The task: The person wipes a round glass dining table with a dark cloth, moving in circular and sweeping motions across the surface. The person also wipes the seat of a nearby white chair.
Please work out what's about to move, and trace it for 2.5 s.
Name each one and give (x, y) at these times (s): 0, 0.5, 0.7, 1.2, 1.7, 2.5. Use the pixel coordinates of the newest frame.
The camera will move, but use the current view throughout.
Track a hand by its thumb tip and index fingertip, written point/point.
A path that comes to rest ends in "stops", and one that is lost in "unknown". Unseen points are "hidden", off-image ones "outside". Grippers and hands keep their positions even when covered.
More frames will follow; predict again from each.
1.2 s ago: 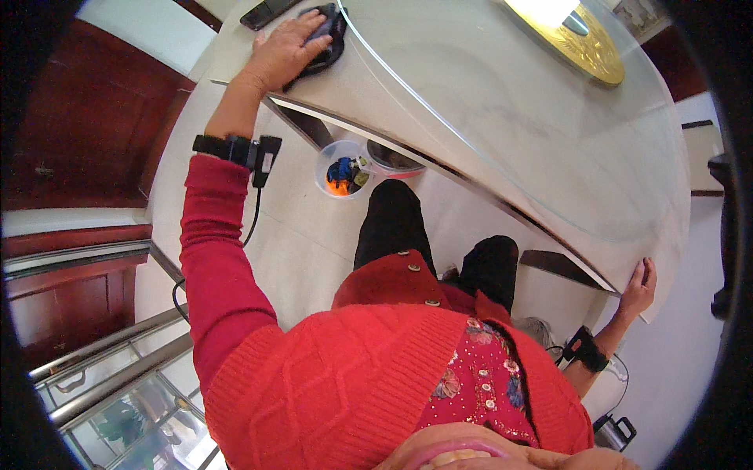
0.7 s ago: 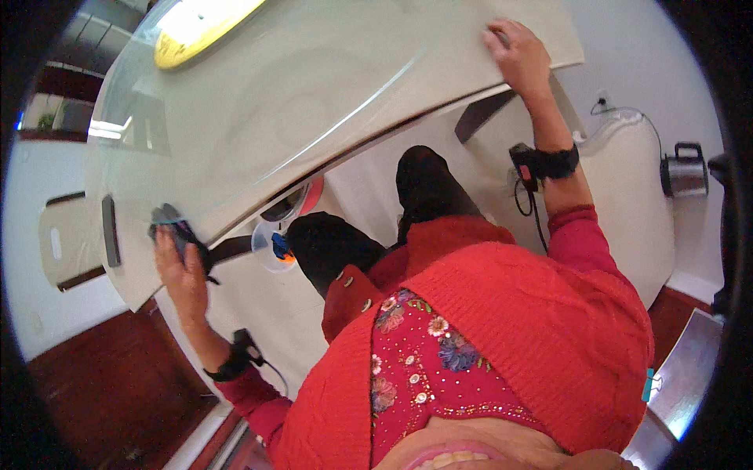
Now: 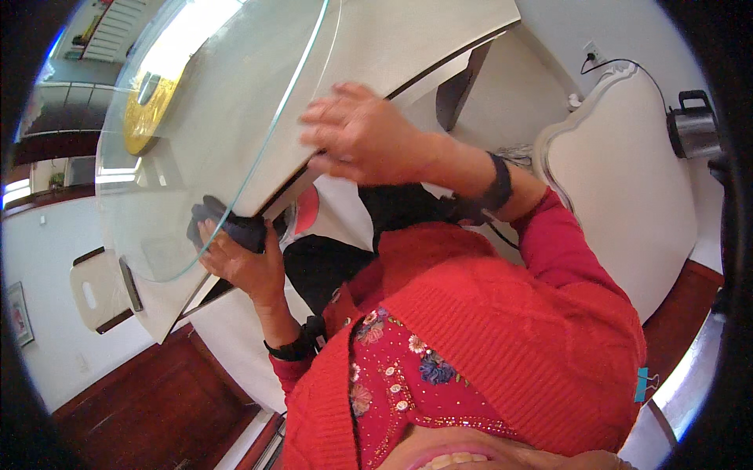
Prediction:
dark cleaning cloth: (226, 228) (352, 51) (353, 66) (395, 23) outside outside
left hand: (270, 221)/(213, 215) (399, 109)/(365, 49) (397, 154)/(362, 90) (228, 248)/(221, 236) (234, 270)/(221, 249) (219, 251)/(212, 229)
right hand: (322, 160)/(311, 135) (354, 109)/(342, 67) (347, 90)/(344, 49) (409, 38)/(380, 8) outside (375, 2)/outside

